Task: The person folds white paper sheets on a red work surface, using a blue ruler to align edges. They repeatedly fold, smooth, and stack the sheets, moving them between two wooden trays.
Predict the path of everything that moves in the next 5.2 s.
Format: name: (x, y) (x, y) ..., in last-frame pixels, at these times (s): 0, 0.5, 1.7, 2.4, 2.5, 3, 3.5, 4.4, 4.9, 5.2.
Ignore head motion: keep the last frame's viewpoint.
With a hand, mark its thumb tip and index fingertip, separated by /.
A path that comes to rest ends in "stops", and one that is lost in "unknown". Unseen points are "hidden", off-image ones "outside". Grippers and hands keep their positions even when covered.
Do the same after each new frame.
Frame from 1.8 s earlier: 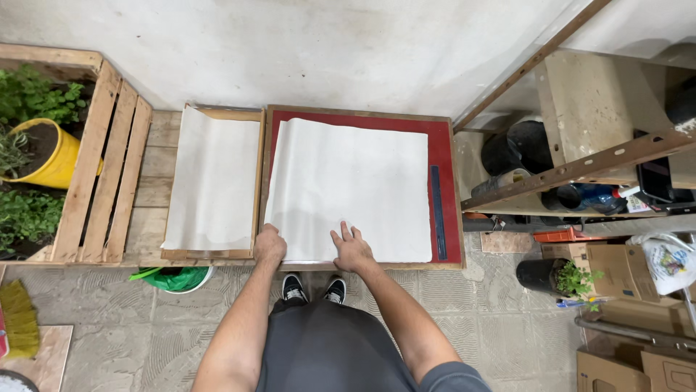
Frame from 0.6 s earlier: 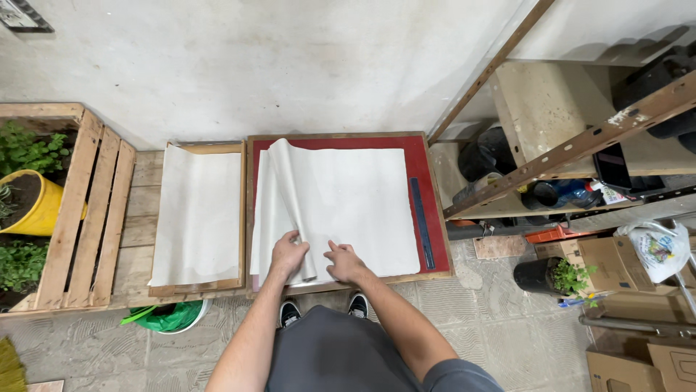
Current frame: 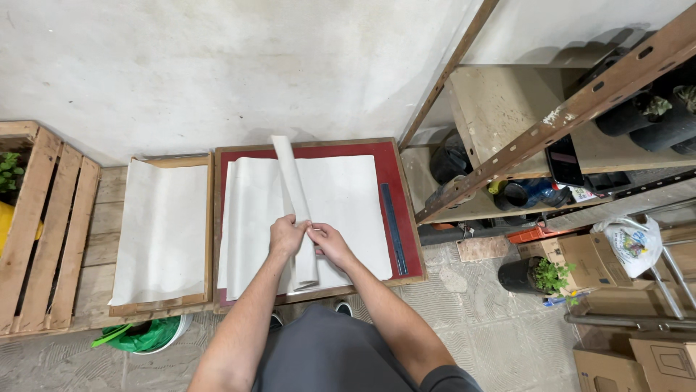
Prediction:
large white paper sheet: (296, 212) (296, 217) (280, 220) (308, 217) (297, 212) (288, 228) (303, 223) (323, 214) (329, 208) (322, 214)
left hand: (307, 223)/(302, 226) (303, 227)/(303, 227) (221, 229)/(225, 233) (254, 216)/(257, 198) (232, 216)/(232, 198) (201, 207)/(197, 208) (226, 245)/(208, 224) (271, 214)/(274, 185) (321, 187)/(317, 184) (307, 188)/(309, 185)
right hand: (306, 228)/(310, 226) (307, 236)/(312, 234) (331, 225)/(326, 227) (361, 208)/(379, 202) (362, 205)/(387, 200) (372, 204)/(378, 202) (383, 230)/(389, 227) (367, 207)/(371, 188) (326, 217)/(326, 197) (341, 209)/(341, 196)

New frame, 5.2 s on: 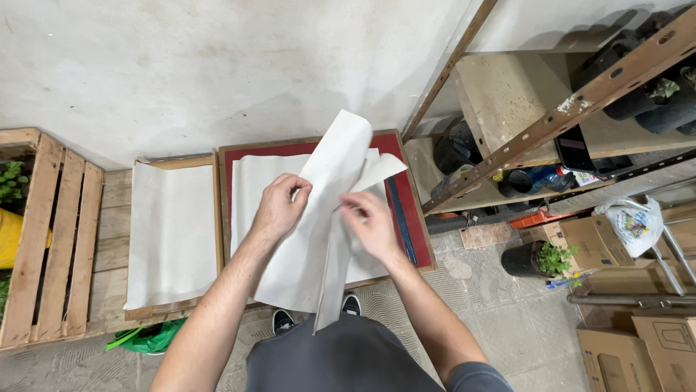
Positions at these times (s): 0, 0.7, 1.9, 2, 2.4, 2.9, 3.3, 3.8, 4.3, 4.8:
large white paper sheet: (324, 216) (277, 222) (277, 228) (278, 228) (273, 225) (280, 214) (303, 211) (330, 214) stops
left hand: (308, 190)/(310, 187) (237, 189)/(246, 176) (305, 246)/(310, 235) (311, 249)/(312, 238) (305, 234)/(304, 229) (279, 223)/(279, 217) (270, 227)/(271, 223) (324, 178)/(321, 178) (288, 167)/(284, 166) (274, 166)/(260, 161)
right hand: (343, 210)/(342, 197) (332, 228)/(349, 225) (318, 239)/(326, 243) (317, 238)/(326, 241) (305, 231)/(304, 231) (333, 190)/(345, 163) (351, 174)/(353, 169) (381, 183)/(386, 160) (420, 175)/(429, 171) (426, 170)/(437, 162)

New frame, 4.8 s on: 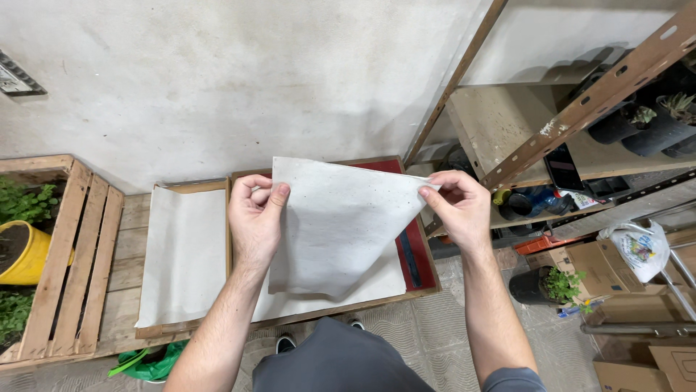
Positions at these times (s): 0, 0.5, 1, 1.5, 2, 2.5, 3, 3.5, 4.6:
large white paper sheet: (335, 226) (337, 227) (336, 226) (341, 215) (332, 223) (329, 212) (326, 188) (318, 186) (313, 194)
left hand: (281, 186)/(268, 182) (281, 184)/(275, 171) (278, 184)/(273, 175) (298, 201)/(285, 196) (277, 194)/(273, 203) (269, 185)/(265, 195) (281, 203)/(268, 220) (267, 198)/(262, 209) (285, 243)/(284, 246)
right hand: (418, 189)/(428, 181) (414, 185)/(425, 166) (431, 170)/(431, 162) (423, 160)/(422, 156) (394, 190)/(398, 186) (376, 196)/(377, 188) (396, 184)/(394, 186) (357, 212)/(356, 200) (367, 188)/(365, 185)

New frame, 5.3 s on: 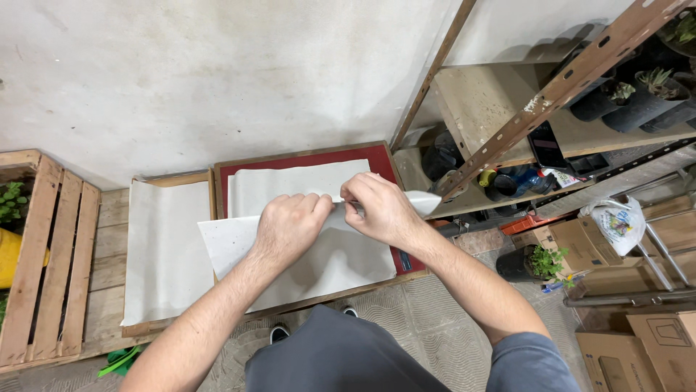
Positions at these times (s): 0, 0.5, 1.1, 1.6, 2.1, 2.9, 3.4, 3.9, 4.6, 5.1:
large white paper sheet: (321, 226) (315, 233) (280, 227) (289, 234) (313, 242) (354, 235) (352, 225) (365, 216) (382, 223) (370, 213)
left hand: (323, 204)/(323, 204) (313, 218)/(314, 214) (266, 207)/(272, 207) (281, 213)/(283, 212) (309, 209)/(309, 209) (331, 219)/(335, 219) (302, 222)/(308, 221) (301, 226)/(305, 227) (254, 214)/(260, 212) (272, 189)/(254, 177)
right hand: (349, 202)/(346, 198) (363, 211)/(354, 211) (428, 178)/(424, 171) (382, 196)/(386, 194) (361, 209)/(360, 185) (369, 211)/(369, 211) (391, 201)/(392, 200) (387, 196)/(389, 200) (410, 186)/(409, 193) (414, 177)/(412, 180)

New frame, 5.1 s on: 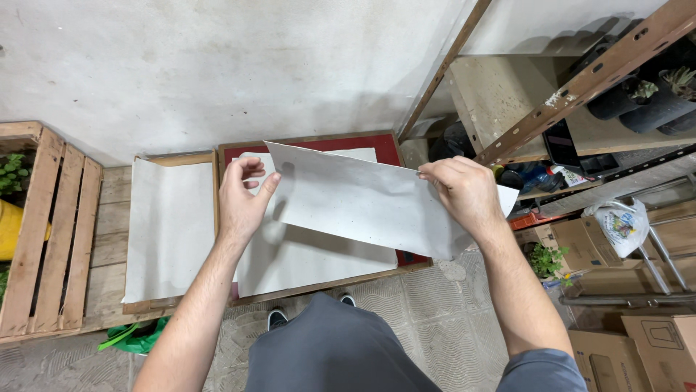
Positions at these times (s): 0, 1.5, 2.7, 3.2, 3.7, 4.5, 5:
large white paper sheet: (375, 205) (302, 209) (348, 222) (351, 224) (349, 223) (297, 225) (304, 224)
blue plastic ruler: (408, 256) (408, 256) (408, 256) (408, 256) (408, 256) (396, 190) (393, 173)
left hand: (276, 176)/(258, 162) (328, 184)/(333, 190) (272, 188)/(277, 181) (327, 221)/(308, 189) (332, 215)/(323, 203) (249, 226)/(235, 223) (253, 231)/(226, 215)
right hand: (422, 169)/(420, 173) (333, 188)/(315, 147) (361, 166)/(360, 161) (352, 148)/(354, 150) (365, 167)/(358, 160) (400, 238)/(414, 230) (399, 221)/(401, 221)

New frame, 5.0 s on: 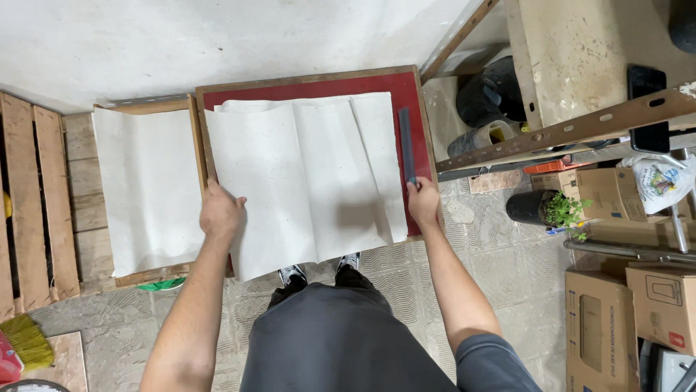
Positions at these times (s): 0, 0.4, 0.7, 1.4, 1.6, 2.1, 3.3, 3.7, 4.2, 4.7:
large white paper sheet: (301, 187) (305, 189) (303, 184) (307, 181) stops
blue plastic ruler: (409, 156) (306, 170) (295, 173) (300, 168) (302, 166) (304, 164) (304, 166) (303, 165) (303, 163) (305, 185)
left hand: (242, 199)/(210, 180) (304, 169)/(276, 144) (294, 171)/(279, 137) (302, 181)/(293, 129) (303, 179)/(296, 127) (305, 177)/(299, 126) (303, 176)/(297, 127) (308, 204)/(298, 166) (307, 213)/(305, 167) (312, 230)/(305, 182)
right hand: (410, 181)/(413, 181) (320, 201)/(324, 192) (360, 162)/(377, 150) (387, 146)/(388, 149) (383, 147)/(383, 150) (376, 148)/(383, 162) (371, 157)/(378, 165) (380, 190)/(390, 190) (389, 169)/(394, 174) (383, 166)/(388, 181)

